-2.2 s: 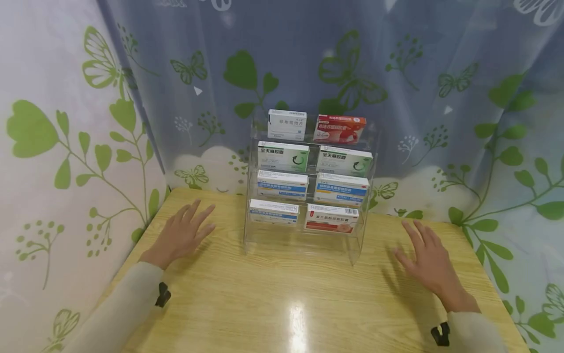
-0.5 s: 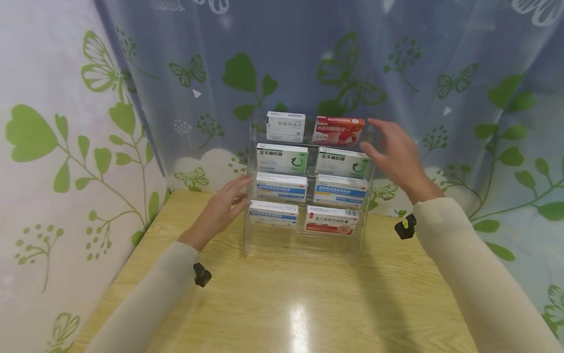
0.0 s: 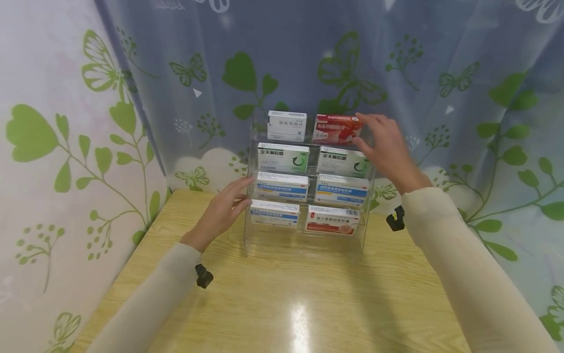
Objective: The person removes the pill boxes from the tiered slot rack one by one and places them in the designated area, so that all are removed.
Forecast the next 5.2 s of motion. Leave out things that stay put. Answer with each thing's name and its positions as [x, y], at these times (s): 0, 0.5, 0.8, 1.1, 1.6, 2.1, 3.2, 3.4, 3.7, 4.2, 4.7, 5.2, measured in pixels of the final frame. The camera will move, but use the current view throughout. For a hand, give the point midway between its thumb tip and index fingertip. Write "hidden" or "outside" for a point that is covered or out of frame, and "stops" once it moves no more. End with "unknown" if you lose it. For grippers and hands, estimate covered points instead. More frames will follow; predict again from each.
red pill box: [337, 128] [335, 132] [339, 122] [340, 127] [324, 194] [300, 254] [290, 281] stops
right hand: [351, 130] [352, 132] [355, 119] [359, 124] [341, 186] [317, 241] [304, 264] [305, 264] [305, 266] [304, 265] [320, 214] [316, 154]

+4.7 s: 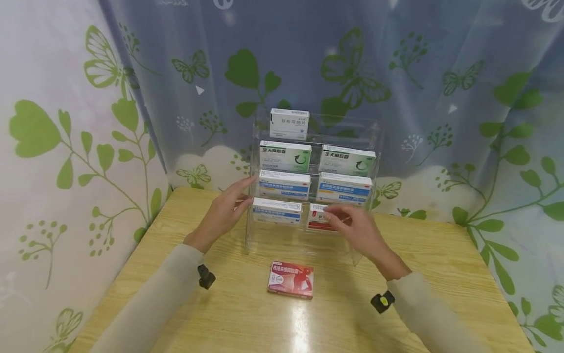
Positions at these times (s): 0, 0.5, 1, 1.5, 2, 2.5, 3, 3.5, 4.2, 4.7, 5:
small white pill box: [289, 124] [289, 124] [289, 124] [288, 124] [288, 123] [299, 108] [324, 150] [335, 207] [336, 263] [335, 286] [334, 287]
right hand: [322, 212] [318, 152] [310, 128] [302, 125] [302, 123] [315, 108] [340, 145] [348, 197] [350, 249] [345, 270] [344, 271]

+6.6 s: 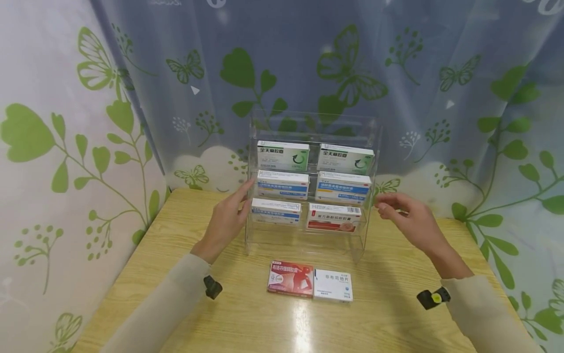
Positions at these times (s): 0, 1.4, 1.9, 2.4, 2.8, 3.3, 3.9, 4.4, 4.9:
green and white pill box: [345, 159] [344, 159] [343, 159] [338, 150] [349, 146] [365, 182] [379, 250] [387, 286] [380, 291]
right hand: [372, 201] [352, 155] [349, 156] [350, 145] [362, 140] [375, 172] [384, 233] [388, 265] [381, 272]

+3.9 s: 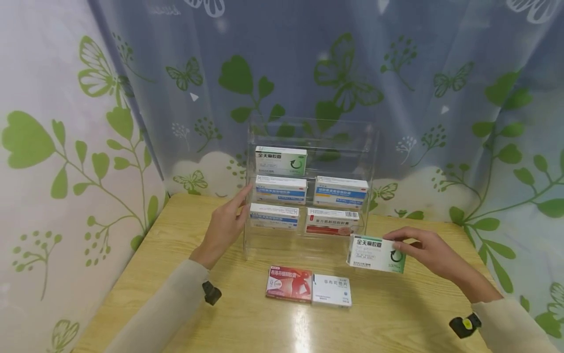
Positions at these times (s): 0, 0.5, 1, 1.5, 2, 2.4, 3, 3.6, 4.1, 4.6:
green and white pill box: [376, 254] [385, 290] [379, 296] stops
right hand: [382, 237] [386, 269] [379, 277] [376, 277] [385, 244] [385, 201] [353, 167] [325, 157] [311, 154] [302, 155]

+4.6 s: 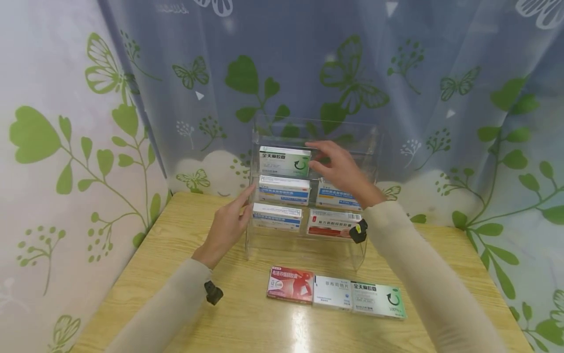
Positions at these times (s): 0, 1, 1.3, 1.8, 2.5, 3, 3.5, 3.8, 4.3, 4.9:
green and white pill box: [285, 162] [289, 153] [306, 144] [360, 158] [404, 221] [422, 267] [438, 305] [432, 305] stops
right hand: [306, 156] [309, 148] [327, 140] [381, 151] [423, 210] [434, 252] [442, 284] [439, 285] [434, 287] [434, 281]

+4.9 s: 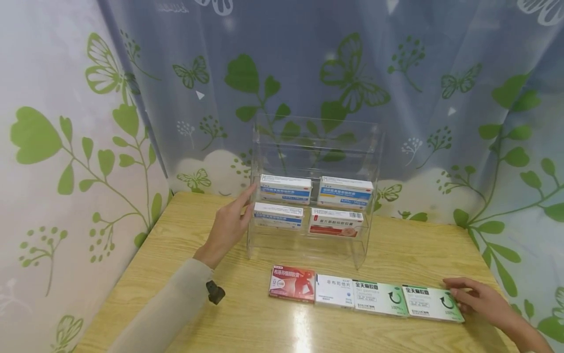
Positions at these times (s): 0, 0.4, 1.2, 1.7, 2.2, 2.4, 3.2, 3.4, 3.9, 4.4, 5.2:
blue and white pill box: [285, 189] [285, 189] [285, 189] [285, 189] [285, 189] [285, 189] [285, 188] [285, 187] [299, 181] [304, 224] [294, 303]
right hand: [436, 279] [440, 246] [382, 189] [338, 181] [311, 181] [305, 180] [302, 184] [301, 180] [321, 174] [325, 210] [314, 281]

